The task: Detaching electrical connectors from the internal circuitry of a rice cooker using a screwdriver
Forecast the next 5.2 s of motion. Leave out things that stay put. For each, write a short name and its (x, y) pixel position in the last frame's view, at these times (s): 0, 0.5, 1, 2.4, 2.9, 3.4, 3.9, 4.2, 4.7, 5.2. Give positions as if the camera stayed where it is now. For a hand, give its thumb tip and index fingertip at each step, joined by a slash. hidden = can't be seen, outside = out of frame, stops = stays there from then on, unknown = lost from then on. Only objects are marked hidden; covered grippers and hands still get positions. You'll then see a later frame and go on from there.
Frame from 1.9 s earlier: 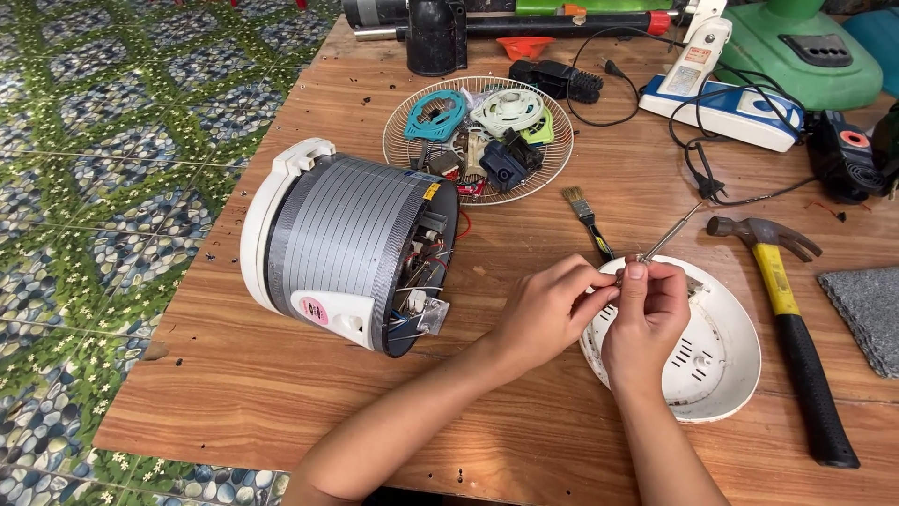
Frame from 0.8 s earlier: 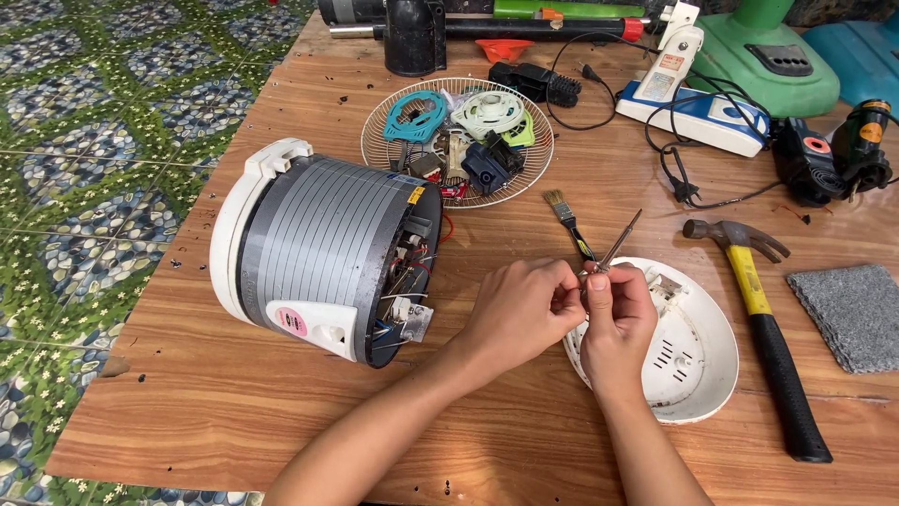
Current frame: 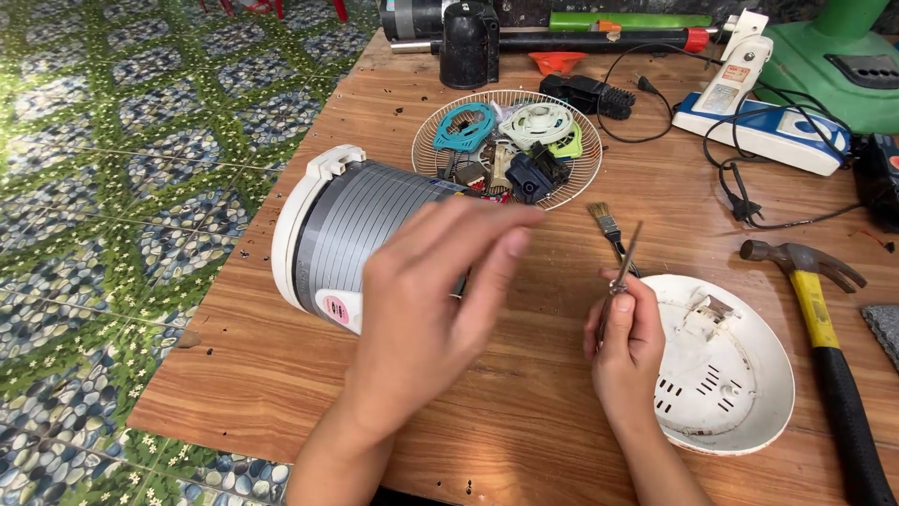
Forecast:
grey and white rice cooker: (358, 239) (386, 251) (388, 254) (391, 257) (390, 259) (394, 257) (390, 252) stops
clear-handled tester screwdriver: (620, 278) (517, 306) (527, 295) (508, 304) (504, 305) (509, 305) (570, 328) (494, 326) (502, 322) (501, 321)
left hand: (522, 239)/(537, 218) (485, 130)/(461, 147) (475, 148)/(451, 176) (463, 165)/(452, 176) (464, 165)/(453, 177) (465, 164)/(455, 176) (460, 155)/(448, 175) (451, 153)/(438, 174) stops
right hand: (622, 296)/(603, 272) (531, 321)/(540, 310) (546, 321)/(557, 300) (526, 330)/(534, 302) (522, 330)/(530, 302) (532, 326)/(538, 303) (577, 300)/(574, 299) (471, 335)/(459, 281) (474, 319)/(458, 277) (475, 320)/(457, 281)

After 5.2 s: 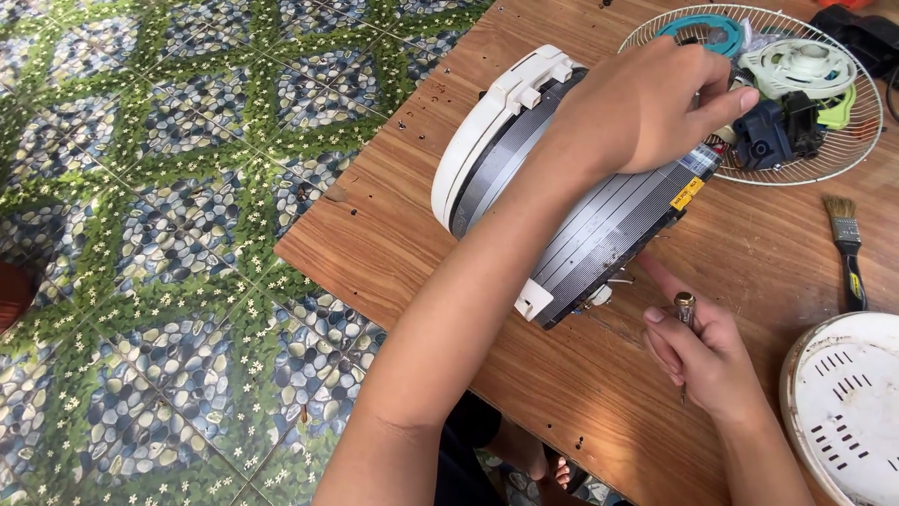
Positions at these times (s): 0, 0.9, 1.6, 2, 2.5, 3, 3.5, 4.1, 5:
grey and white rice cooker: (576, 195) (579, 199) (574, 189) (582, 192) (559, 208) (572, 204) stops
clear-handled tester screwdriver: (684, 329) (689, 351) (697, 340) (704, 335) (676, 342) (677, 335) (686, 340) (735, 357) (705, 339)
left hand: (744, 93)/(695, 121) (754, 92)/(704, 121) (748, 68)/(707, 111) (777, 77)/(728, 111) (780, 95)/(729, 125) (759, 82)/(703, 124) (758, 81)/(696, 130) (759, 82)/(699, 133) (760, 83)/(704, 134)
right hand: (651, 315)/(640, 260) (655, 338)/(642, 276) (664, 329)/(650, 264) (668, 327)/(665, 265) (674, 323)/(679, 260) (652, 319)/(648, 259) (653, 316)/(645, 257) (709, 321)/(680, 305) (672, 310)/(660, 270)

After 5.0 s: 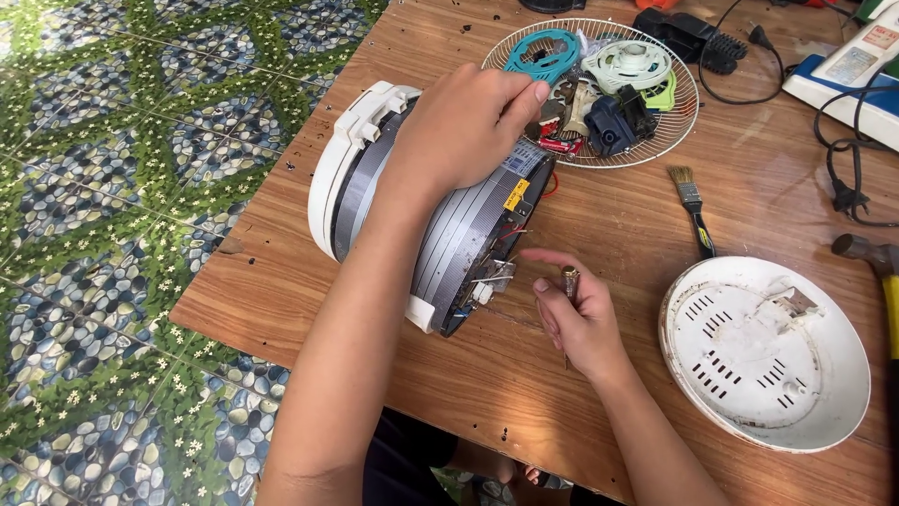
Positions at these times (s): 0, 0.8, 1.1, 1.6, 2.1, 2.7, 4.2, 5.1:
clear-handled tester screwdriver: (569, 302) (569, 301) (568, 300) (554, 302) (534, 313) (544, 322) (558, 287) (555, 270)
left hand: (537, 87)/(515, 132) (539, 90)/(516, 133) (539, 91)/(515, 131) (538, 92)/(521, 133) (539, 94)/(523, 128) (541, 94)/(532, 123) (546, 92)/(531, 126) (540, 92)/(518, 132)
right hand: (539, 284)/(523, 252) (541, 280)/(529, 258) (540, 278)/(530, 248) (523, 291)/(514, 250) (531, 308)/(523, 252) (521, 312)/(510, 278) (523, 282)/(517, 277) (514, 268)/(511, 267)

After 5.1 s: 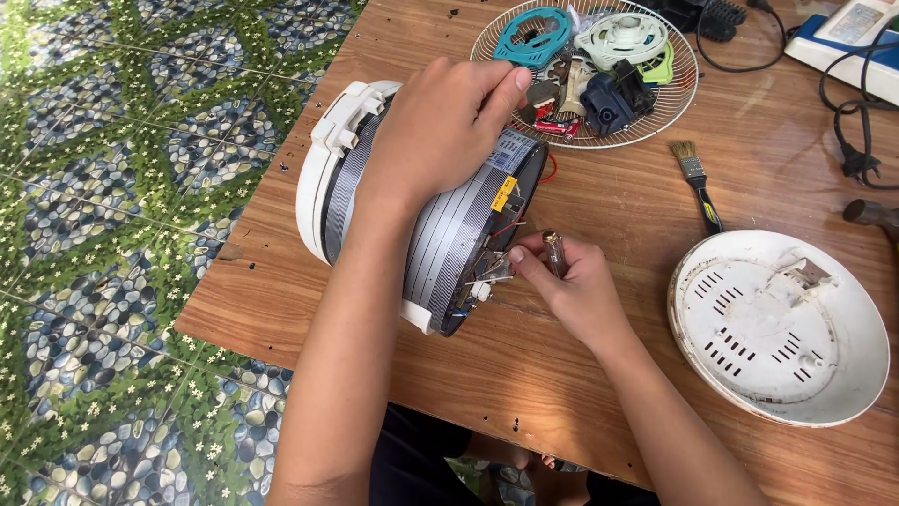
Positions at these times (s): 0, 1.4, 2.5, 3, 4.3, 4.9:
grey and white rice cooker: (423, 209) (452, 198) (458, 196) (450, 197) (436, 200) (452, 186)
clear-handled tester screwdriver: (556, 256) (552, 298) (592, 299) (542, 307) (604, 294) (456, 377)
left hand: (520, 75)/(503, 119) (537, 86)/(520, 112) (536, 88)/(528, 110) (535, 88)/(521, 106) (534, 69)/(511, 107) (538, 57)/(526, 79)
right hand: (514, 258)/(511, 257) (514, 290)/(501, 257) (552, 271)/(540, 264) (516, 275)/(515, 261) (569, 269)/(567, 268) (430, 354)/(428, 303)

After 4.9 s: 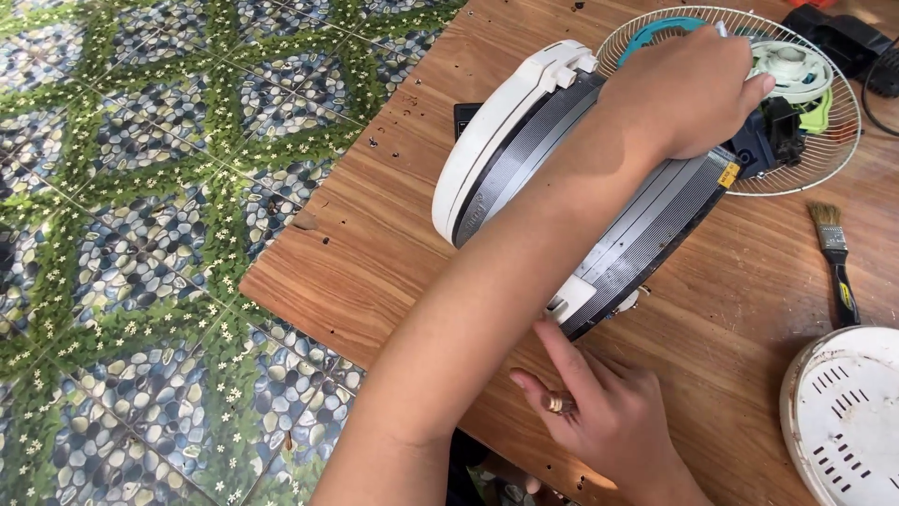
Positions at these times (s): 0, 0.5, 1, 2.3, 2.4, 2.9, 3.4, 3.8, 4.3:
grey and white rice cooker: (587, 194) (593, 194) (582, 199) (686, 224) (684, 230) (690, 242) (686, 248) (675, 241) (673, 240)
clear-handled tester screwdriver: (562, 406) (654, 409) (658, 423) (617, 449) (570, 436) (533, 437) (534, 450) (535, 472) (546, 479)
left hand: (758, 74)/(721, 96) (767, 73)/(725, 105) (774, 77)/(721, 116) (864, 139)/(808, 164) (841, 138)/(806, 157) (798, 143)/(768, 157) (790, 149)/(759, 164) stops
right hand: (530, 369)/(551, 317) (616, 365)/(569, 293) (612, 378)/(566, 301) (535, 379)/(524, 315) (509, 380)/(510, 320) (488, 380)/(481, 316) (489, 388)/(486, 332) (493, 406)/(476, 331) (486, 418)/(485, 325)

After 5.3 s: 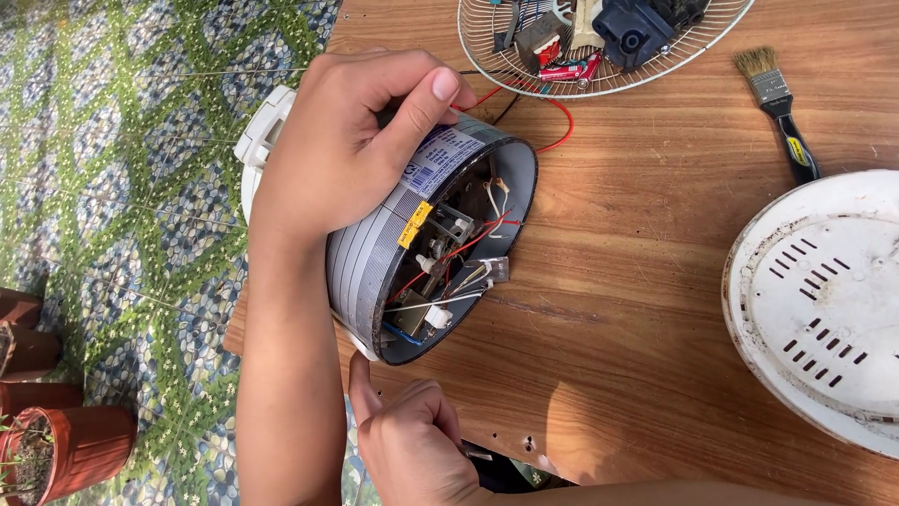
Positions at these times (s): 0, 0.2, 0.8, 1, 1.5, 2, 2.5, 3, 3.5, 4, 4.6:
grey and white rice cooker: (392, 225) (392, 227) (390, 227) (390, 226) (374, 227) (355, 226) (332, 220) (332, 225) (341, 226) (338, 225) (353, 229)
clear-handled tester screwdriver: (471, 453) (467, 437) (466, 431) (473, 429) (548, 270) (528, 266) (539, 266) (515, 246) (509, 251) (505, 252) (511, 258)
left hand: (450, 84)/(461, 100) (451, 88)/(462, 103) (449, 87)/(459, 104) (450, 83)/(460, 100) (440, 76)/(449, 96) (427, 79)/(427, 107) (401, 74)/(403, 112) (393, 68)/(398, 116) (405, 75)/(414, 112) (413, 79)/(421, 112) (425, 82)/(432, 107)
right hand: (399, 413)/(367, 346) (403, 414)/(361, 339) (401, 419)/(359, 343) (398, 416)/(363, 349) (545, 280)/(532, 248) (496, 263)/(495, 247) (490, 251)/(492, 256) (491, 251)/(504, 258) (482, 252)/(486, 244) (477, 262)/(479, 258) (478, 264)/(484, 264)

